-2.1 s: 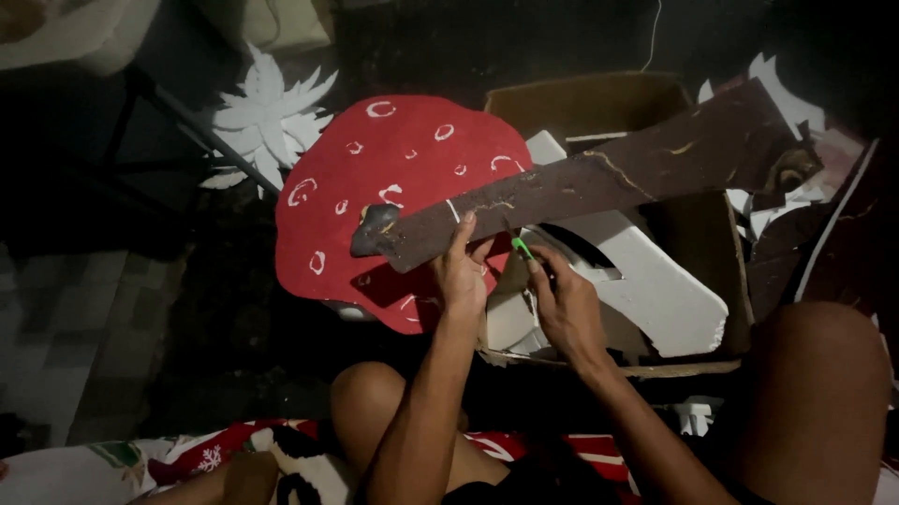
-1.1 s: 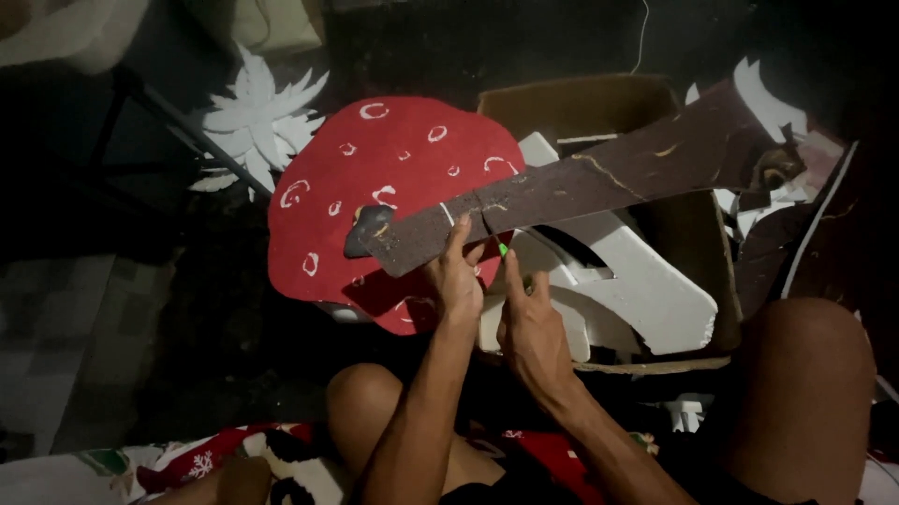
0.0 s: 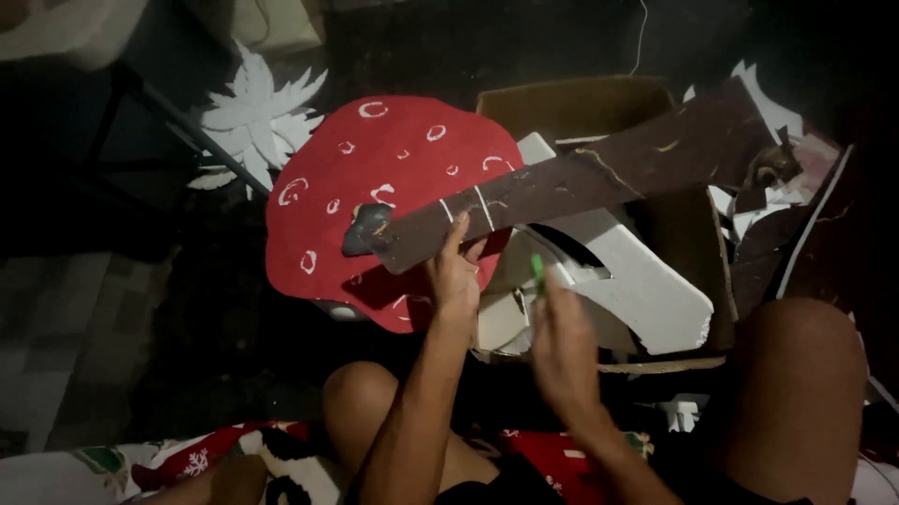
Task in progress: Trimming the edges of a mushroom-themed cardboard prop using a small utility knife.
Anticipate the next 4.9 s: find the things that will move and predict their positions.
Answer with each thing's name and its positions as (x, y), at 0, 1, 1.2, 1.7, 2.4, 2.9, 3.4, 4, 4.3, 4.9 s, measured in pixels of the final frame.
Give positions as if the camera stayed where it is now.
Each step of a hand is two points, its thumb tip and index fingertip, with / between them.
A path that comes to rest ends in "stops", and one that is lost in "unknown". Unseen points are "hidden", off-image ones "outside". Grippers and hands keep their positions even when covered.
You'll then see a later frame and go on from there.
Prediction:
long brown bark-painted foam piece: (583, 180) (610, 236) stops
small green-handled utility knife: (537, 267) (564, 174) (575, 177) (595, 224) (538, 220) (527, 221) (536, 230) (536, 275) (529, 287) (544, 245)
left hand: (467, 218)/(458, 215) (484, 222)/(483, 224) (501, 222)/(498, 226) (501, 227)/(494, 226) (504, 225)/(491, 224) (503, 226)/(497, 231) stops
right hand: (537, 308)/(543, 269) (573, 192)/(570, 181) (586, 184)/(575, 178) (614, 236)/(606, 227) (564, 246)/(547, 223) (555, 245)/(532, 222) (559, 255)/(543, 236) (547, 312)/(538, 274) (535, 324)/(530, 296) (556, 293)/(549, 243)

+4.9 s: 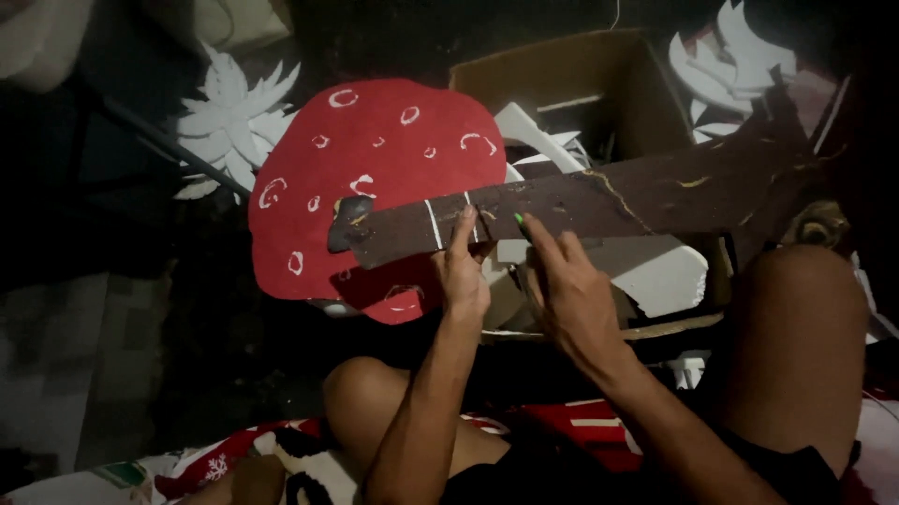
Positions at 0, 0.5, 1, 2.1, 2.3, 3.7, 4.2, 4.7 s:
long brown bark-painted foam piece: (587, 205) (583, 201) (585, 201) (586, 197) (585, 198) (567, 162) (563, 170) (559, 168)
small green-handled utility knife: (520, 220) (495, 217) (498, 222) (506, 241) (506, 243) (510, 269) (526, 229) (528, 245)
left hand: (477, 208)/(474, 214) (474, 212)/(471, 216) (477, 214)/(473, 220) (480, 209)/(473, 216) (481, 208)/(475, 215) (467, 211)/(458, 209) (455, 208)/(450, 209) (458, 207)/(456, 209)
right hand: (537, 267)/(524, 218) (519, 264)/(501, 219) (520, 279)/(502, 225) (516, 290)/(509, 246) (513, 290)/(507, 244) (511, 309)/(513, 271) (550, 246)/(534, 230) (554, 261)/(539, 245)

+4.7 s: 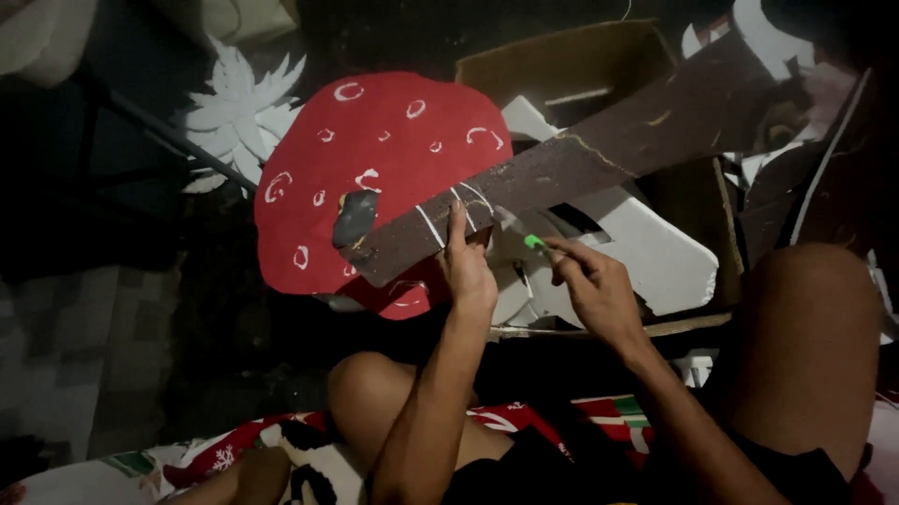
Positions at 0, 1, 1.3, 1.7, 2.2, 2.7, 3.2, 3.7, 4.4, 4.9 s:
long brown bark-painted foam piece: (565, 164) (567, 163) (567, 163) (564, 160) (555, 165) (558, 165) (542, 169) (546, 168) (547, 171) (551, 175)
small green-handled utility knife: (532, 241) (526, 243) (524, 247) (513, 256) (561, 225) (523, 177) (493, 184) (494, 177) (491, 177) (504, 196)
left hand: (462, 203)/(460, 205) (463, 201)/(463, 204) (465, 203)/(464, 205) (461, 201)/(461, 204) (434, 199)/(442, 197) (439, 199)/(444, 214) (436, 185)/(430, 207) (442, 197)/(432, 220) stops
right hand: (558, 258)/(543, 241) (542, 264)/(529, 240) (538, 266)/(527, 243) (527, 275)/(515, 252) (569, 250)/(564, 232) (540, 192)/(530, 173) (511, 202)/(500, 185) (514, 198)/(500, 178) (526, 200)/(498, 178) (527, 218)/(510, 199)

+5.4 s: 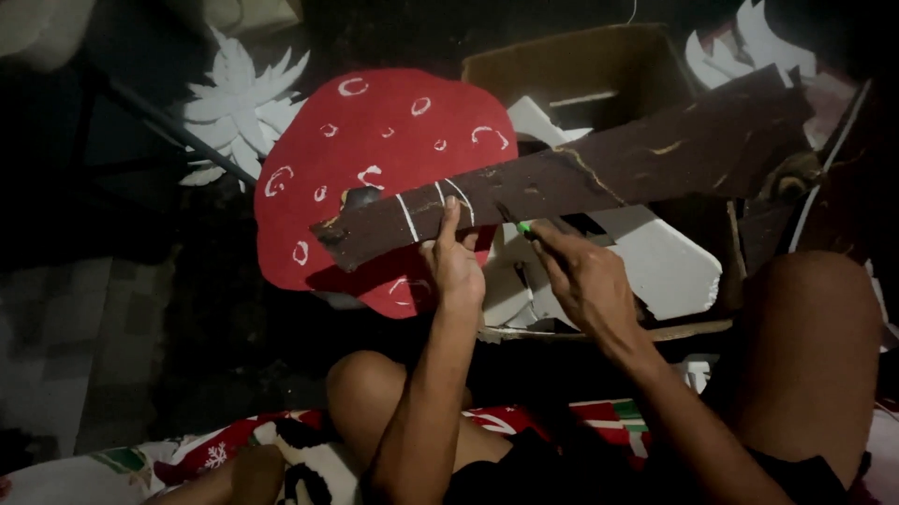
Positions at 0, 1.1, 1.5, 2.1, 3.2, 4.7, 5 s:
small green-handled utility knife: (524, 227) (509, 212) (479, 225) (486, 210) (495, 218) (508, 258) (510, 271)
left hand: (455, 198)/(438, 225) (446, 204)/(435, 227) (449, 205)/(457, 219) (450, 202)/(445, 206) (452, 202)/(448, 220) (458, 199)/(457, 214) (456, 198)/(450, 227)
right hand: (537, 249)/(527, 229) (530, 259)/(516, 213) (506, 258)/(486, 230) (509, 247)/(493, 212) (511, 270)/(500, 220) (503, 273)/(507, 250) (505, 285)/(502, 258)

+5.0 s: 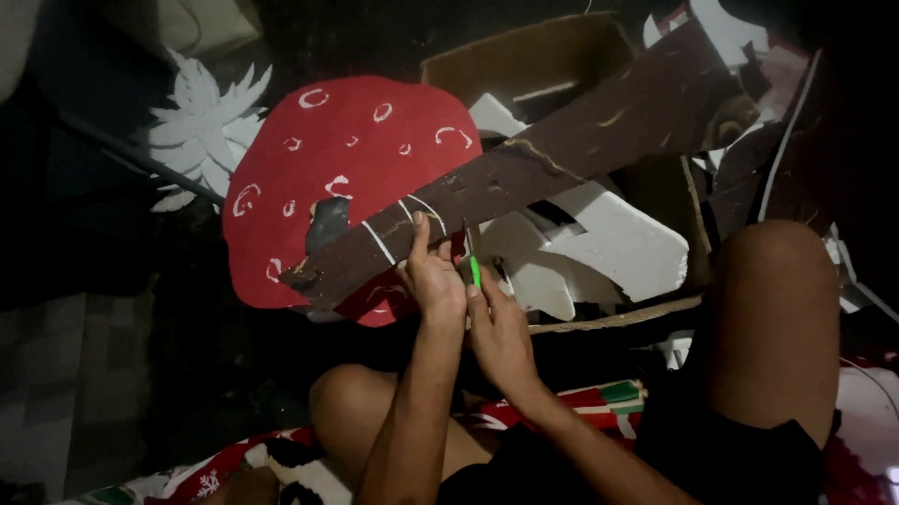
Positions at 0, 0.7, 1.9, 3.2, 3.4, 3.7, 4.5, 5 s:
long brown bark-painted foam piece: (523, 171) (525, 162) (516, 168) (512, 166) (515, 174) (509, 175) stops
small green-handled utility knife: (475, 269) (476, 164) (473, 235) (492, 213) (495, 189) (496, 184) (461, 219) (462, 225)
left hand: (415, 202)/(415, 231) (421, 198)/(422, 200) (415, 196)/(411, 218) (398, 203)/(404, 208) (401, 205)/(401, 219) (432, 202)/(424, 234) (408, 209)/(411, 234) (409, 206)/(413, 232)
right hand: (470, 284)/(467, 258) (459, 197)/(473, 156) (488, 293)/(475, 237) (502, 230)/(495, 214) (507, 201)/(497, 195) (508, 196)/(501, 181) (483, 237)/(468, 217) (489, 246)/(465, 227)

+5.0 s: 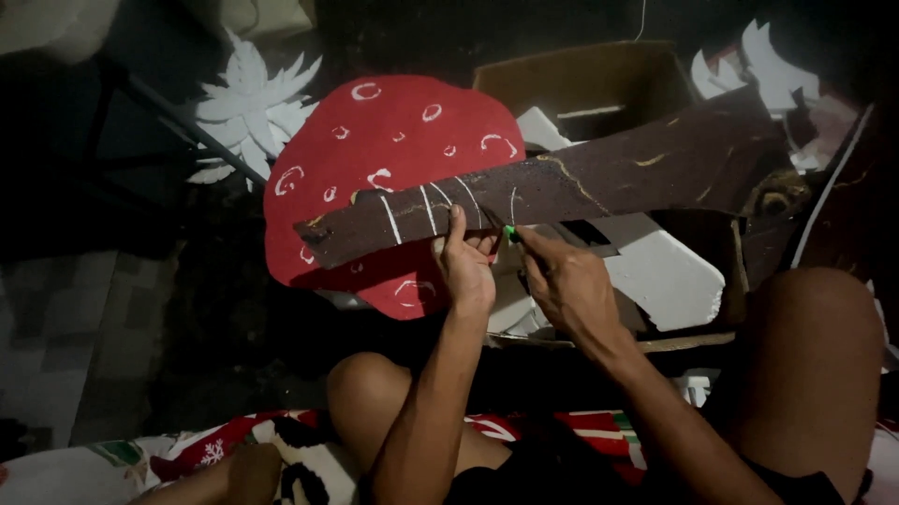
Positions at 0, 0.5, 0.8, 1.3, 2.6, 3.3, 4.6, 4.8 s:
small green-handled utility knife: (510, 231) (509, 243) (508, 245) (508, 245) (560, 216) (548, 241) (512, 188) (507, 183)
left hand: (455, 207)/(454, 233) (452, 207)/(454, 234) (454, 204)/(456, 234) (454, 205)/(455, 234) (474, 206)/(466, 227) (453, 199)/(451, 220) (457, 206)/(452, 232) (456, 206)/(451, 232)
right hand: (534, 255)/(512, 234) (525, 264)/(512, 242) (520, 262)/(513, 242) (521, 266)/(512, 247) (560, 241)/(558, 222) (546, 257)/(550, 244) (537, 223)/(518, 187) (539, 220)/(518, 185)

